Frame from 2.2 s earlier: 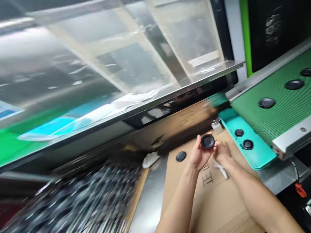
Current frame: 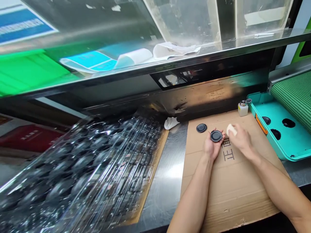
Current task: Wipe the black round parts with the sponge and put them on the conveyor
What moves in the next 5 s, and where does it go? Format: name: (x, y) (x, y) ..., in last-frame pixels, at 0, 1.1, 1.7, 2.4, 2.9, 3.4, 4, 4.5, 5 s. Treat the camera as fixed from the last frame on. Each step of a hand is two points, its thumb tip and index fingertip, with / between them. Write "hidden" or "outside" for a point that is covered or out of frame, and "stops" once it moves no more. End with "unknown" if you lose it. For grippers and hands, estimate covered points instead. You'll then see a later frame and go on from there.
cream round sponge: (231, 130) (239, 126) (239, 126) (239, 126) hidden hidden (220, 129) (221, 133) (220, 136)
small white cloth: hidden (226, 138) (230, 133) (255, 122) (252, 137) stops
black round part: (216, 136) (226, 143) (221, 141) (202, 158) (200, 161) (198, 163) stops
black round part: outside outside outside outside outside (252, 118) (218, 135) (218, 138) (217, 137)
left hand: (211, 132)/(218, 129) (221, 132)/(228, 138) (214, 136)/(226, 136) (211, 161)/(209, 156) (278, 111)/(271, 107) (258, 116)/(257, 112) (216, 129)/(222, 129) stops
right hand: (233, 130)/(234, 126) (226, 138)/(226, 140) (229, 130)/(230, 131) (247, 125)/(246, 126) (234, 133)/(232, 130) unknown

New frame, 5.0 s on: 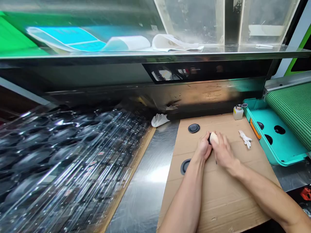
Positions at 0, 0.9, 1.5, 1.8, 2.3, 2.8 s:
cream round sponge: (214, 138) (231, 134) (223, 136) stops
small white cloth: (245, 139) (235, 139) (227, 139) (226, 140) (226, 140) (236, 135)
black round part: (210, 139) (217, 137) (220, 143) (223, 146) (222, 146) (217, 141)
left hand: (210, 130)/(214, 132) (211, 130)/(218, 129) (211, 129)/(227, 137) (214, 131)/(226, 139) (210, 129)/(224, 137) (206, 129)/(222, 135)
right hand: (219, 143)/(214, 135) (234, 127)/(232, 128) (224, 138)/(225, 140) (225, 139)/(224, 141) (224, 140)/(223, 142) (230, 131)/(232, 132)

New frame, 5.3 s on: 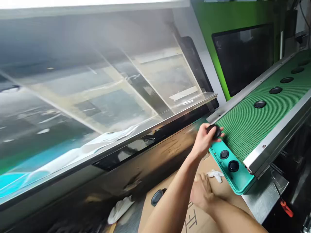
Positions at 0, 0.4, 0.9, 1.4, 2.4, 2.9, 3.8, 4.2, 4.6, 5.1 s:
cream round sponge: hidden (180, 187) (180, 184) (179, 196) (182, 188) (188, 185) hidden hidden hidden (198, 186)
small white cloth: (216, 175) (216, 175) (216, 175) (216, 175) (216, 175) (216, 175) (186, 197) (186, 196) (186, 196) hidden
black round part: (214, 131) (181, 191) (185, 191) (182, 193) (185, 191) (185, 191) (189, 199) (189, 199) (189, 198) (184, 201)
left hand: (216, 129)/(212, 128) (174, 189)/(181, 182) (180, 189)/(186, 179) (177, 190)/(184, 180) (179, 190)/(185, 181) (175, 192)/(183, 184) (180, 188)/(194, 192) (179, 187)/(193, 191) (179, 188)/(193, 190) (172, 190)/(184, 192)
right hand: (193, 186)/(189, 182) (183, 195)/(181, 186) (183, 197)/(180, 189) (187, 192)/(186, 182) (189, 186)/(186, 183) (193, 181)/(193, 179) (189, 190)/(191, 192) (190, 188)/(191, 191) (190, 186)/(190, 189) (183, 196)/(183, 198)

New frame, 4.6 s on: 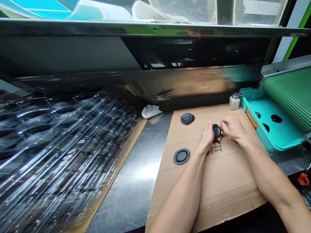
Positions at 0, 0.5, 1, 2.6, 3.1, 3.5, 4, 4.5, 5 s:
cream round sponge: hidden (233, 126) (233, 126) (218, 134) (216, 130) (215, 127) (213, 122) (212, 124) (216, 120)
small white cloth: (223, 127) hidden hidden (242, 130) stops
black round part: (217, 131) (213, 131) (213, 125) (179, 159) stops
black round part: outside outside outside outside outside (306, 85) (209, 122) (207, 128) (211, 128)
left hand: (212, 119)/(221, 128) (207, 117)/(215, 125) (206, 118)/(216, 123) (179, 141)/(176, 139) outside (303, 89)/(301, 82) (208, 119)/(211, 120) (207, 124)/(215, 121) (206, 125)/(214, 121)
right hand: (221, 123)/(219, 125) (215, 126)/(213, 128) (213, 130)/(211, 132) (215, 136)/(216, 132) unknown

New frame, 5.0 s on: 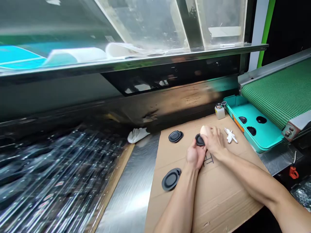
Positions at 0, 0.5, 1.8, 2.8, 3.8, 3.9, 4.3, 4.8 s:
cream round sponge: (204, 131) (202, 136) (208, 129) (211, 133) (208, 132) stops
small white cloth: (231, 135) (231, 135) (231, 135) hidden (207, 135) (209, 128) (200, 139) (202, 138)
black round part: (200, 140) (200, 140) (204, 138) (198, 137) (202, 138) (200, 140) (203, 146) (203, 144)
left hand: (196, 137)/(202, 132) (198, 137)/(204, 132) (197, 138)/(203, 132) (191, 135)/(198, 131) (195, 135)/(200, 131) (195, 135)/(199, 130) (193, 132)/(208, 138) (192, 132)/(208, 140)
right hand: (202, 137)/(204, 131) (204, 134)/(205, 130) (206, 133)/(207, 133) (215, 128)/(214, 127) (211, 133)/(210, 134) (211, 129)/(209, 131) (203, 139)/(202, 140) (203, 136)/(204, 139)

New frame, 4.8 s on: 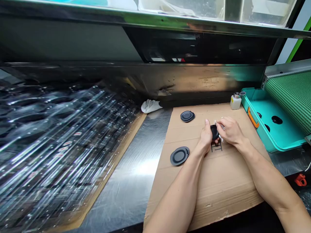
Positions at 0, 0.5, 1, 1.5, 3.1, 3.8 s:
cream round sponge: (223, 121) (223, 121) (223, 121) (223, 121) (221, 123) (234, 127)
small white cloth: (218, 126) (213, 124) (220, 126) (248, 126) stops
black round part: (214, 132) (212, 129) (209, 128) (214, 127) (193, 115) hidden
left hand: (208, 117)/(220, 129) (205, 118)/(217, 123) (202, 119)/(212, 121) (227, 131)/(209, 113) (200, 122)/(198, 112) outside
right hand: (217, 124)/(217, 127) (215, 125)/(212, 126) (219, 124)/(218, 127) (223, 127)/(223, 123) (224, 128)/(221, 126) (245, 151)/(241, 141)

